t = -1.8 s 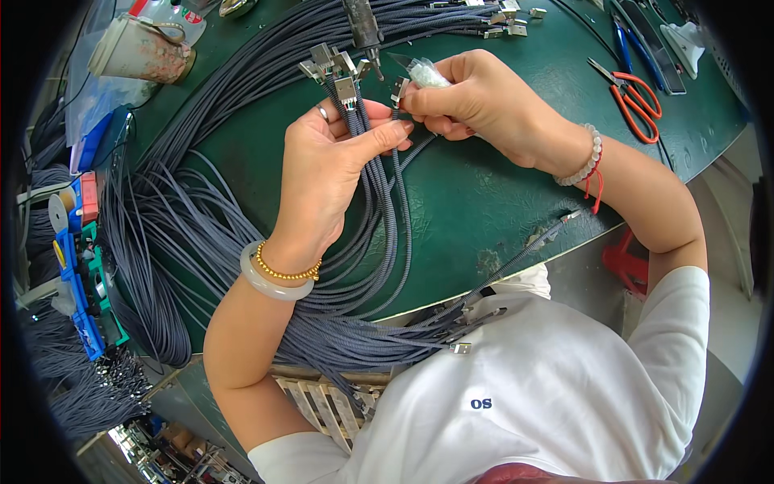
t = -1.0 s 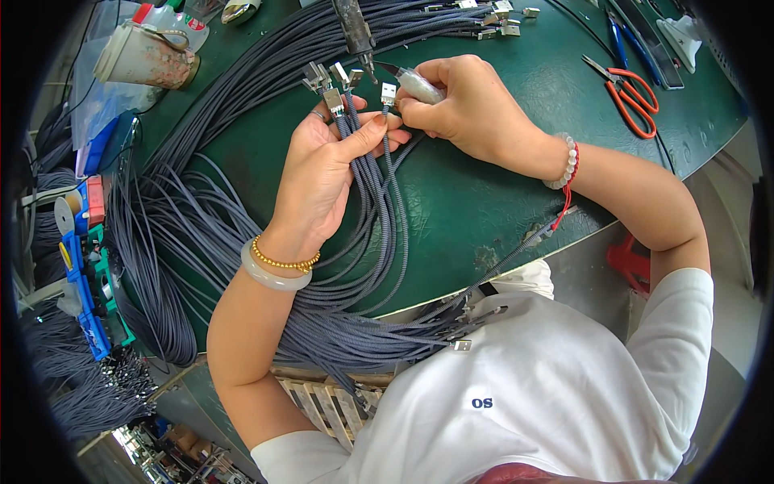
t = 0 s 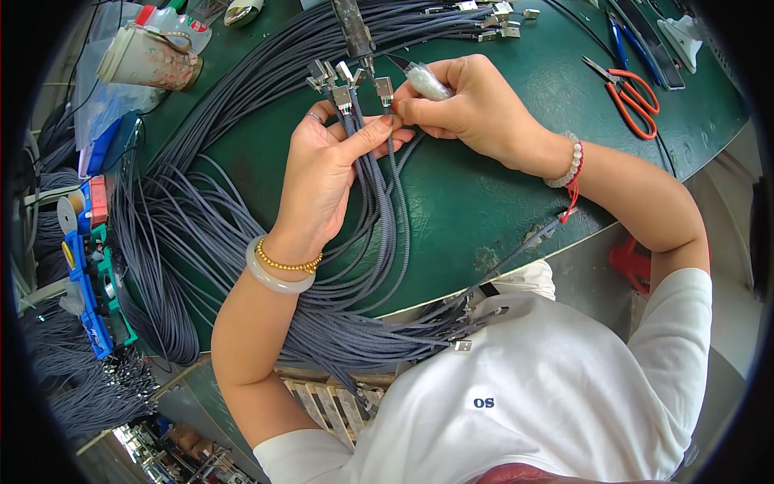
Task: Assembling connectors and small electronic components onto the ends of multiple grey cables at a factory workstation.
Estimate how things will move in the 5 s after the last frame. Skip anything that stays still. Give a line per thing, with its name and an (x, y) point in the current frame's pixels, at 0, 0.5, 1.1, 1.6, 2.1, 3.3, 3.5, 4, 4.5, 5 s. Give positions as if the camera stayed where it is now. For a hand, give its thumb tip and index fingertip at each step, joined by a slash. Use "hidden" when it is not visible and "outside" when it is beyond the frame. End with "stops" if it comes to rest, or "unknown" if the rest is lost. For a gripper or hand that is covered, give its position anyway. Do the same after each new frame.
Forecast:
craft knife with white wrapped handle: (424, 81) (432, 61) (434, 61) (426, 47) (446, 39) (444, 47) (442, 55) (433, 62) (431, 70) (439, 36)
bunch of grey USB cables: (381, 196) (366, 200) (375, 204) (368, 201) (385, 193) (393, 208) (390, 210) (387, 213) (393, 216) (390, 219)
left hand: (387, 119)/(365, 103) (364, 121)/(356, 109) (387, 120)/(376, 110) (380, 119)/(377, 113) (391, 109)/(390, 108) (398, 121)/(397, 117) (385, 115)/(384, 111) (385, 121)/(381, 116) (388, 122)/(394, 122) (370, 117)/(384, 113)
right hand: (401, 108)/(403, 113) (398, 82)/(395, 91) (397, 84)/(384, 80) (380, 75)/(381, 77) (397, 65)/(400, 71) (396, 74)/(392, 75) (397, 92)/(396, 93) (395, 102)/(396, 105) (398, 104)/(399, 103) (398, 53)/(384, 49)

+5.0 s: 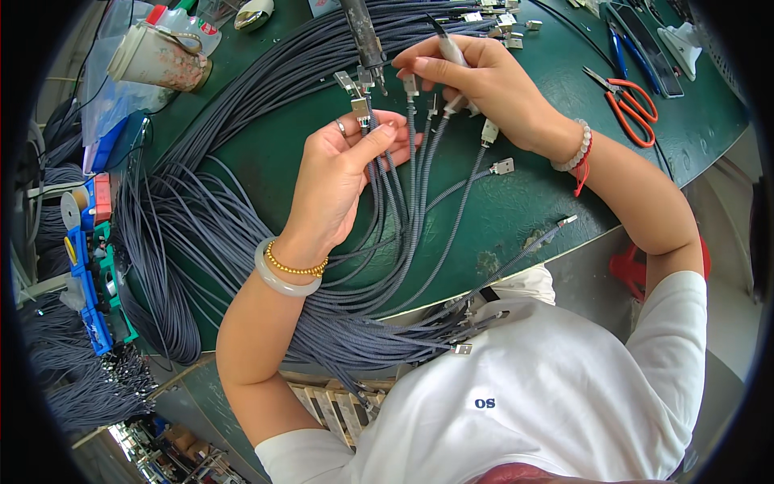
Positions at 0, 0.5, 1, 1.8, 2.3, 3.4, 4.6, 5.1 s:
craft knife with white wrapped handle: (451, 51) (442, 63) (431, 66) (434, 67) (444, 67) (448, 80) (453, 84) (461, 63)
bunch of grey USB cables: (405, 212) (411, 206) (402, 208) (412, 206) (417, 203) (428, 211) (439, 217) (438, 213)
left hand: (391, 120)/(401, 118) (412, 128)/(400, 120) (381, 111)/(374, 106) (394, 120)/(386, 116) (401, 130)/(382, 116) (404, 128)/(386, 122) (406, 126)/(385, 124) (406, 124)/(399, 120)
right hand: (416, 65)/(402, 61) (407, 84)/(399, 87) (395, 88)/(390, 88) (403, 88)/(399, 84) (406, 95)/(401, 92) (414, 118)/(418, 124) (429, 106)/(433, 108) (414, 84)/(405, 84)

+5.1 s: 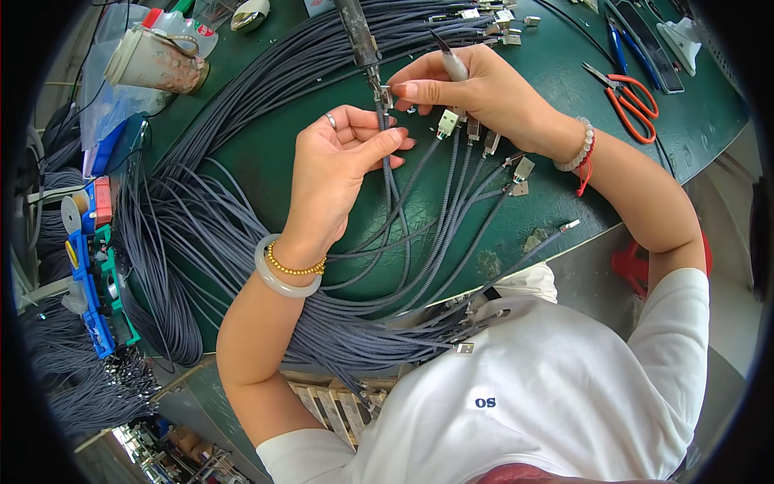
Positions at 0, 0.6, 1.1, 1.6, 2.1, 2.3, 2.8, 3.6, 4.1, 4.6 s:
craft knife with white wrapped handle: (453, 64) (457, 62) (453, 75) (447, 87) (446, 91) (453, 78) (462, 53) (507, 128) (536, 333) (393, 67)
bunch of grey USB cables: (433, 219) (437, 217) (437, 223) (437, 229) (439, 234) (448, 231) (445, 232) (454, 320) (443, 439) (381, 270)
left hand: (399, 129)/(391, 124) (402, 125)/(400, 118) (391, 128)/(364, 117) (401, 134)/(367, 122) (396, 131)/(363, 126) (401, 127)/(370, 125) (395, 119)/(387, 125) (432, 245)/(421, 223) (357, 367)/(349, 347) (292, 138)/(288, 124)
right hand: (406, 87)/(397, 87) (411, 86)/(396, 84) (408, 106)/(402, 110) (408, 120)/(404, 116) (419, 118)/(417, 114) (426, 103)/(425, 101) (422, 71)/(408, 69) (451, 161)/(445, 161) (429, 373)/(428, 345) (331, 99)/(343, 126)

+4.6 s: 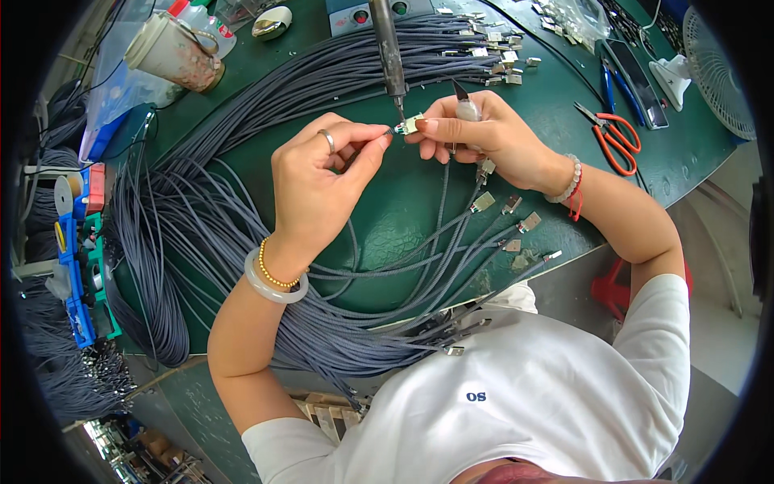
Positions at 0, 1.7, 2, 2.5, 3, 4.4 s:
craft knife with white wrapped handle: (467, 110) (458, 100) (458, 106) (494, 156) (578, 255) hidden
bunch of grey USB cables: (441, 247) (431, 222) (429, 226) (458, 292) (472, 445) (393, 304)
right hand: (424, 123)/(422, 143) (413, 110)/(405, 128) (415, 116)/(407, 131) (455, 177)/(447, 183) (536, 296)/(524, 267) (577, 185)/(580, 108)

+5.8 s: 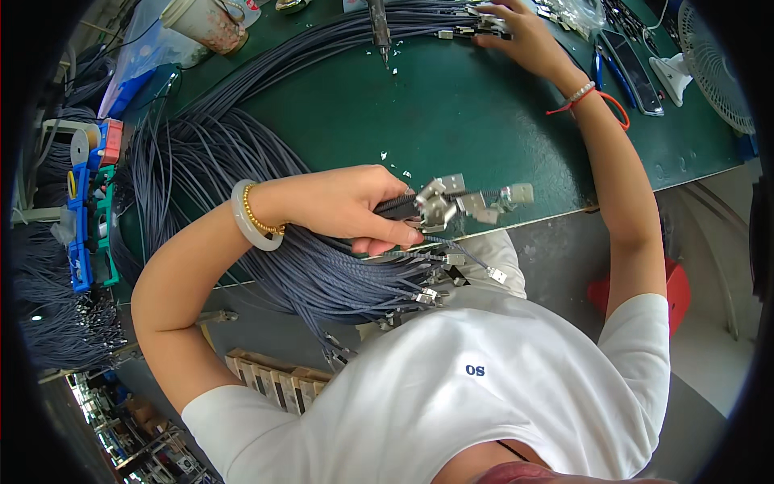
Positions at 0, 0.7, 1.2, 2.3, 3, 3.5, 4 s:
craft knife with white wrapped handle: hidden (444, 263) (440, 229) (419, 53) (400, 1) (409, 9) (420, 2)
bunch of grey USB cables: (399, 208) (359, 225) (315, 226) (298, 141) (337, 48) (347, 54) (354, 47)
left hand: (407, 251)/(395, 247) (369, 249)/(361, 234) (346, 261)/(327, 259) (321, 128)/(331, 130) (355, 31)/(358, 35) (367, 37)/(370, 40) (376, 34)/(376, 34)
right hand: (485, 23)/(486, 5) (411, 214)/(402, 178) (384, 207)/(374, 170) (382, 70)/(374, 59) (370, 17)/(365, 18) (380, 22)/(376, 23) (391, 13)/(389, 18)

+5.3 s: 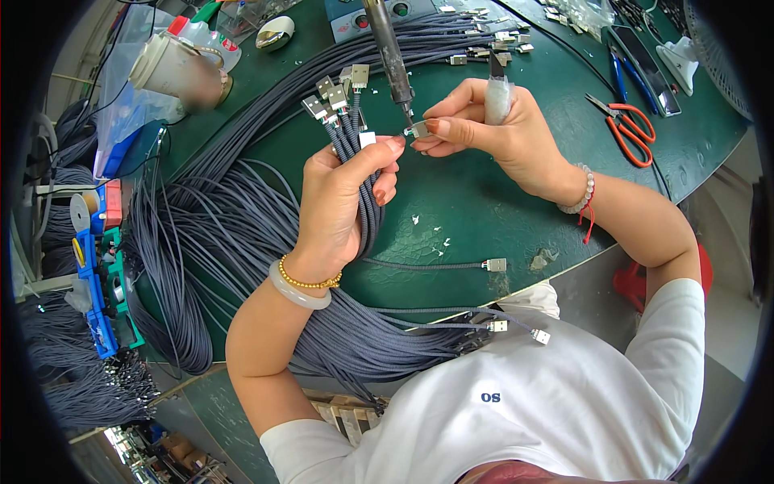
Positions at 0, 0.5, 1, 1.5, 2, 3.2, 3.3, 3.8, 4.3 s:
craft knife with white wrapped handle: (497, 98) (483, 106) (482, 113) (491, 119) (475, 116) (504, 106) (505, 108) (491, 115) (507, 101)
bunch of grey USB cables: (363, 181) (351, 191) (350, 195) (364, 202) (373, 192) (409, 192) (410, 189) (409, 194) (417, 202)
left hand: (394, 145)/(397, 146) (385, 154)/(385, 158) (380, 160)/(383, 163) (395, 165)/(396, 169) (396, 151)/(405, 154) (437, 147)/(448, 157) (437, 145)/(447, 153) (438, 153)/(441, 156) (446, 167)/(450, 166)
right hand: (439, 124)/(434, 119) (429, 132)/(423, 129) (426, 137)/(418, 134) (438, 143)/(429, 137) (432, 140)/(421, 143) (465, 129)/(454, 133) (465, 132)/(452, 136) (454, 144)/(451, 150) (475, 115)/(471, 129)

